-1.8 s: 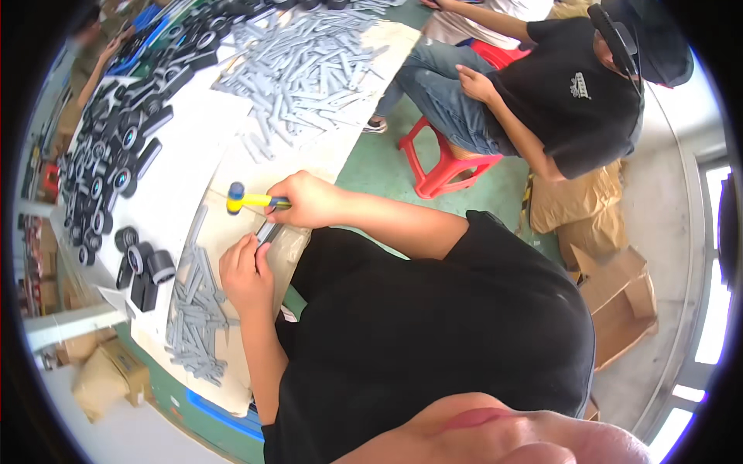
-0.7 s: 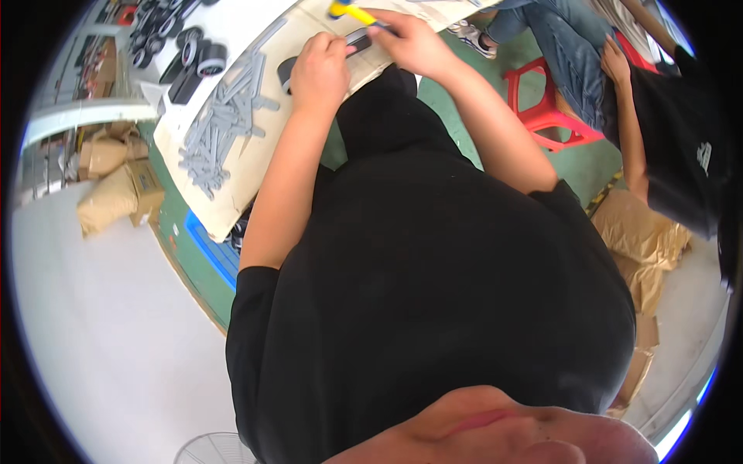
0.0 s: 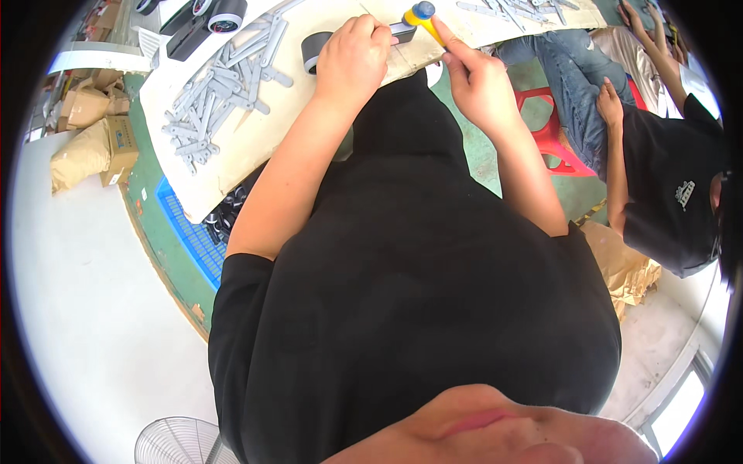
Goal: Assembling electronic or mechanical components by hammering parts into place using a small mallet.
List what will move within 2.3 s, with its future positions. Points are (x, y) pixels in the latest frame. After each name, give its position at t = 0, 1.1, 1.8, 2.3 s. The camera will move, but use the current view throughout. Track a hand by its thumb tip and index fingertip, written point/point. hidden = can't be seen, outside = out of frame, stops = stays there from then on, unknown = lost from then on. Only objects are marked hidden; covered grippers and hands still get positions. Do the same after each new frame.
yellow and blue mallet: (433, 29) (404, 109) (439, 84) hidden
black handheld fan body: (360, 41) (340, 29) (321, 40) (321, 60)
left hand: (384, 42)/(382, 41) (350, 53)/(319, 30) (316, 64)/(298, 44) (313, 83)/(302, 53)
right hand: (451, 54)/(439, 20) (411, 132)/(401, 101) (438, 92)/(438, 91) outside

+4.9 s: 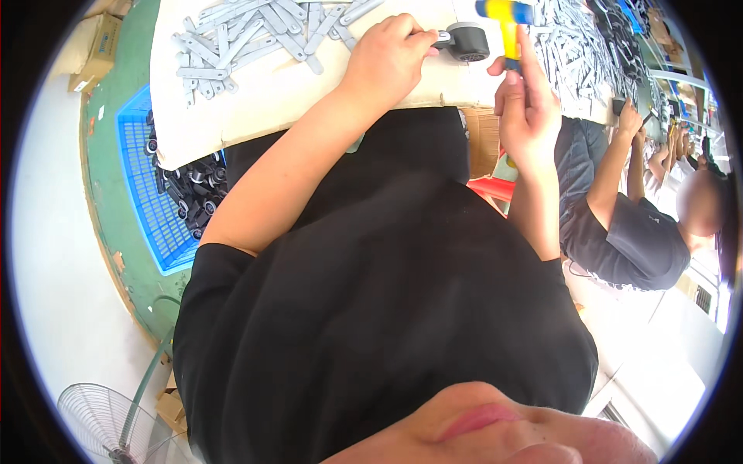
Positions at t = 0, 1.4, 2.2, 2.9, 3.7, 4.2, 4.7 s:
yellow and blue mallet: (511, 49) (474, 55) (476, 51) (480, 56) (571, 71) (486, 55) (536, 55)
left hand: (431, 50)/(433, 41) (429, 51)/(434, 43) (425, 53)/(417, 24) (429, 55)/(432, 40) stops
right hand: (512, 76)/(516, 29) (487, 90)/(485, 49) (480, 79)/(481, 37) (485, 84)/(483, 46) (546, 88)/(580, 63) (492, 84)/(497, 45) (515, 74)/(537, 47)

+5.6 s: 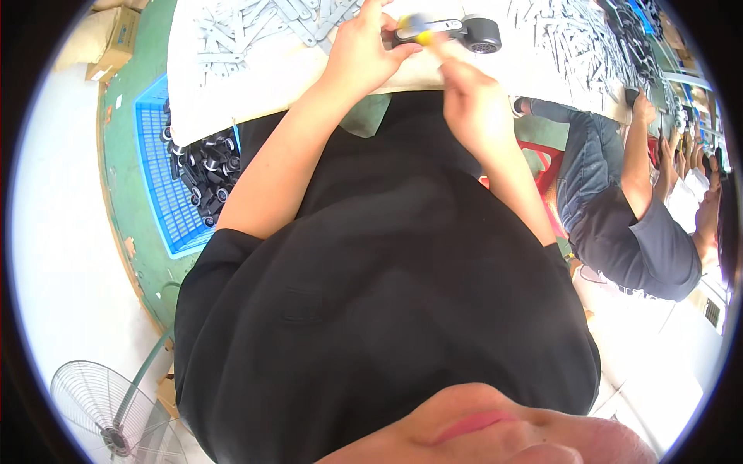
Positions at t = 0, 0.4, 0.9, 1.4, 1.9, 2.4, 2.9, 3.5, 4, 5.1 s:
yellow and blue mallet: (433, 44) (438, 44) (533, 16) (535, 12) (493, 39) (491, 39) (474, 38) (532, 72) (497, 83) (477, 43)
black handheld fan body: (450, 32) (449, 32) (471, 33) (444, 53) (429, 53) (440, 58) (422, 55) (421, 53) (422, 54) (432, 32)
gray plastic cover strip: hidden hidden hidden hidden (444, 52) (445, 49) (453, 49) (469, 53) (467, 56) (421, 30)
left hand: (416, 48)/(392, 2) (416, 49)/(387, 2) (467, 49)/(474, 16) (433, 56)/(439, 35) (440, 60)/(431, 33) (433, 60)/(420, 48) (432, 57)/(433, 51) (439, 60)/(438, 53) (441, 60)/(441, 56) (402, 48)/(405, 37)
right hand: (449, 72)/(435, 36) (444, 67)/(443, 31) (517, 22)/(526, 26) (518, 12)/(524, 18) (469, 48)/(469, 56) (461, 43)/(467, 39) (459, 50)/(465, 51) (527, 91)/(533, 61) (499, 104)/(502, 83) (483, 65)/(479, 32)

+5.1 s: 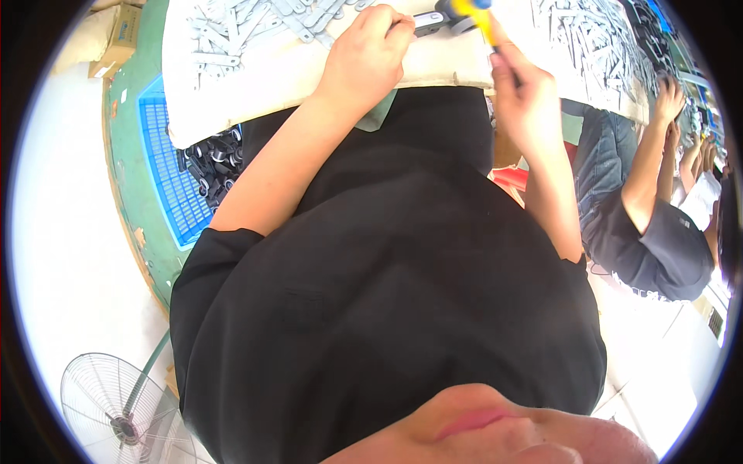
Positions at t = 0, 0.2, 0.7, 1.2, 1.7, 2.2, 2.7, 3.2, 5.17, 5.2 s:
yellow and blue mallet: (488, 35) (472, 31) (505, 31) (448, 34) (526, 15) (531, 88) (577, 154) outside (503, 11) (508, 14)
black handheld fan body: (438, 22) (433, 20) (433, 20) (423, 16) outside hidden hidden hidden hidden hidden
gray plastic cover strip: (426, 20) (425, 18) (411, 25) (399, 26) outside hidden hidden hidden hidden hidden
left hand: (406, 40)/(409, 28) (409, 39)/(413, 28) (408, 36)/outside (411, 37)/outside outside (475, 3)/outside (508, 160)/(522, 136) (447, 18)/(470, 7) (468, 36)/(480, 26) (470, 36)/(483, 27)
right hand: (494, 58)/(490, 23) (480, 58)/(478, 21) (486, 55)/(494, 17) (459, 54)/(451, 50) (523, 26)/(515, 7) (513, 87)/(512, 101) (588, 159)/(557, 146) (461, 147)/(461, 145) (448, 131)/(464, 133) (449, 133)/(467, 135)

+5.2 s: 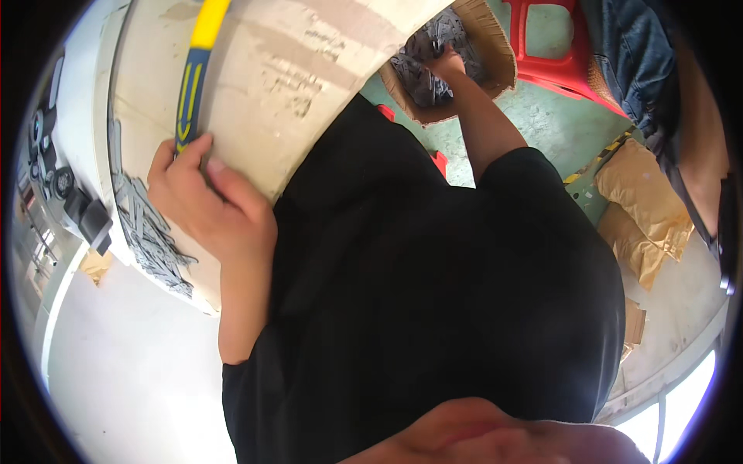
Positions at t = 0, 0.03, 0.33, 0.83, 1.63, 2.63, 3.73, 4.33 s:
yellow and blue mallet: (202, 44) (209, 36) (194, 101) (185, 158) (140, 251) (157, 246) (146, 241) (114, 231)
handful of gray plastic strips: (437, 46) (440, 51) (456, 37) (486, 32) hidden (126, 210) (112, 228) (112, 228)
left hand: (214, 161)/(205, 132) (215, 157)/(208, 126) (222, 146)/(213, 121) (227, 158)/(205, 150) (197, 258)/(180, 271) (193, 254)/(189, 257) (191, 251)/(183, 249) (194, 255)/(173, 240)
right hand: (428, 66)/(448, 50) (429, 68)/(452, 51) (441, 55)/(458, 40) (469, 46)/(477, 33) unknown

